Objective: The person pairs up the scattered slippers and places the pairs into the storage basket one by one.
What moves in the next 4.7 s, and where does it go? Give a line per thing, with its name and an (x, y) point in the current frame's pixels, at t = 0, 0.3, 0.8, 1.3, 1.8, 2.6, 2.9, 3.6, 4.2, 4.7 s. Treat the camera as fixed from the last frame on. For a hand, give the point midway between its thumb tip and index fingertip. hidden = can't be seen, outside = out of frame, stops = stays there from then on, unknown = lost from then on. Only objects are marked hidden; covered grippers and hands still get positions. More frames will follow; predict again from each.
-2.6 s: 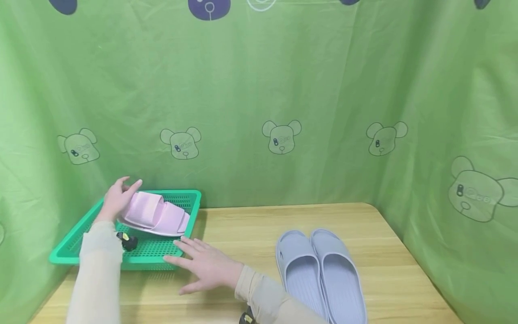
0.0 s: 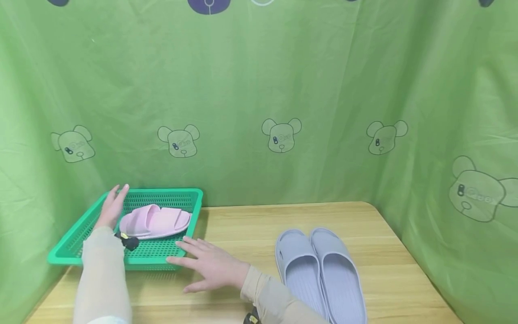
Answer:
left hand: (137, 184) (137, 184) (139, 186) (139, 181) (144, 174) (160, 174) (165, 177) (181, 189) (202, 202) (217, 208)

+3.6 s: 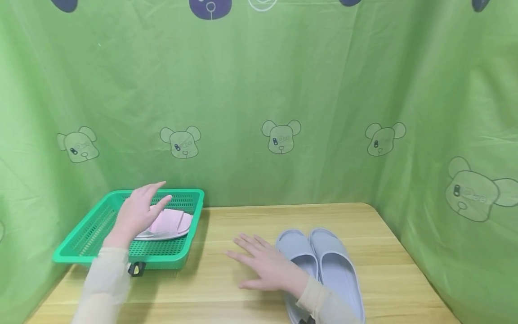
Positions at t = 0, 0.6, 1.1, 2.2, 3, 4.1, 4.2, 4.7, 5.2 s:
left hand: (183, 189) (203, 201) (217, 208) (252, 218) (278, 225) (302, 238) (305, 241) (311, 246) unknown
right hand: (246, 267) (261, 264) (275, 262) (307, 254) (324, 244) (331, 241) stops

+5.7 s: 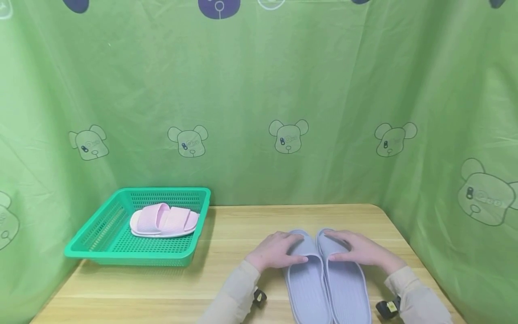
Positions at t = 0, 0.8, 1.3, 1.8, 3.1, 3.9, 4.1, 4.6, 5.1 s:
gray-blue slipper: (308, 277) (297, 272) (291, 264) (285, 254) (272, 230) (269, 218) stops
gray-blue slipper: (346, 276) (340, 273) (339, 269) (337, 264) (332, 240) (333, 231) (332, 230) stops
left hand: (317, 245) (310, 236) (301, 230) (291, 221) (266, 204) (260, 201) stops
right hand: (339, 242) (338, 239) (339, 234) (341, 228) (354, 210) (361, 207) stops

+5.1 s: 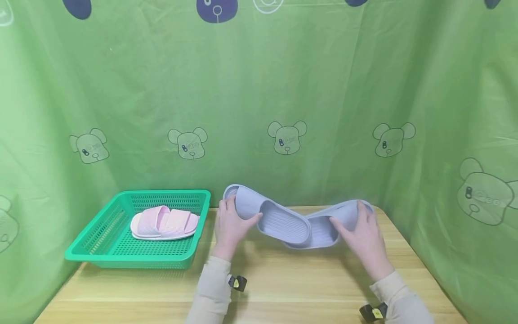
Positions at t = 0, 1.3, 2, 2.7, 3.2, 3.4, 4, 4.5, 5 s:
gray-blue slipper: (268, 216) (276, 215) (280, 217) (287, 219) (287, 221) (288, 222) (292, 221) (304, 221) (306, 222)
gray-blue slipper: (329, 226) (333, 223) (334, 223) (337, 220) (337, 219) (337, 219) (338, 219) (348, 218) (346, 218)
left hand: (261, 204) (270, 206) (273, 206) (278, 206) (278, 208) (279, 208) (284, 210) (292, 216) (294, 218)

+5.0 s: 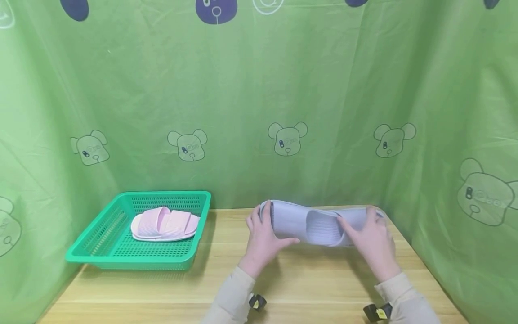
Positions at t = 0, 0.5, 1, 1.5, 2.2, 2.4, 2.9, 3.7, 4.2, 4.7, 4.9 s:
gray-blue slipper: (307, 223) (312, 225) (315, 229) (309, 234) (309, 235) (308, 235) (304, 234) (286, 229) stops
gray-blue slipper: (346, 219) (350, 220) (351, 222) (346, 224) (344, 225) (343, 225) (339, 227) (322, 229) (321, 233) stops
left hand: (294, 219) (296, 220) (299, 221) (305, 230) (305, 231) (305, 231) (301, 230) (284, 224) unknown
right hand: (366, 212) (368, 212) (370, 214) (364, 216) (362, 217) (361, 217) (357, 218) (340, 228) (339, 232) stops

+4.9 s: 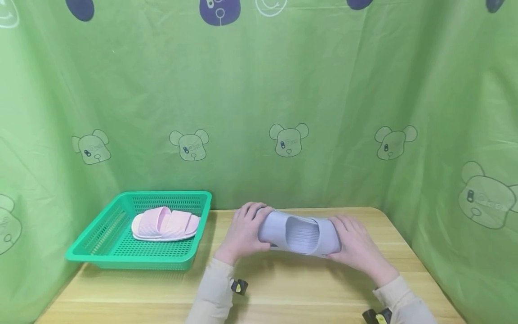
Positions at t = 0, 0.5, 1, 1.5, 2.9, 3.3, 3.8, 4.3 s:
gray-blue slipper: (287, 231) (289, 231) (290, 232) (285, 230) (253, 216) (241, 211) (226, 206) (215, 206)
gray-blue slipper: (323, 235) (323, 236) (324, 235) (321, 233) (291, 219) (278, 211) (264, 203) (252, 200)
left hand: (284, 225) (286, 225) (287, 225) (284, 224) (255, 212) (244, 208) (230, 206) (219, 206)
right hand: (338, 236) (339, 236) (340, 236) (339, 234) (322, 231) (317, 234) (310, 240) (303, 247)

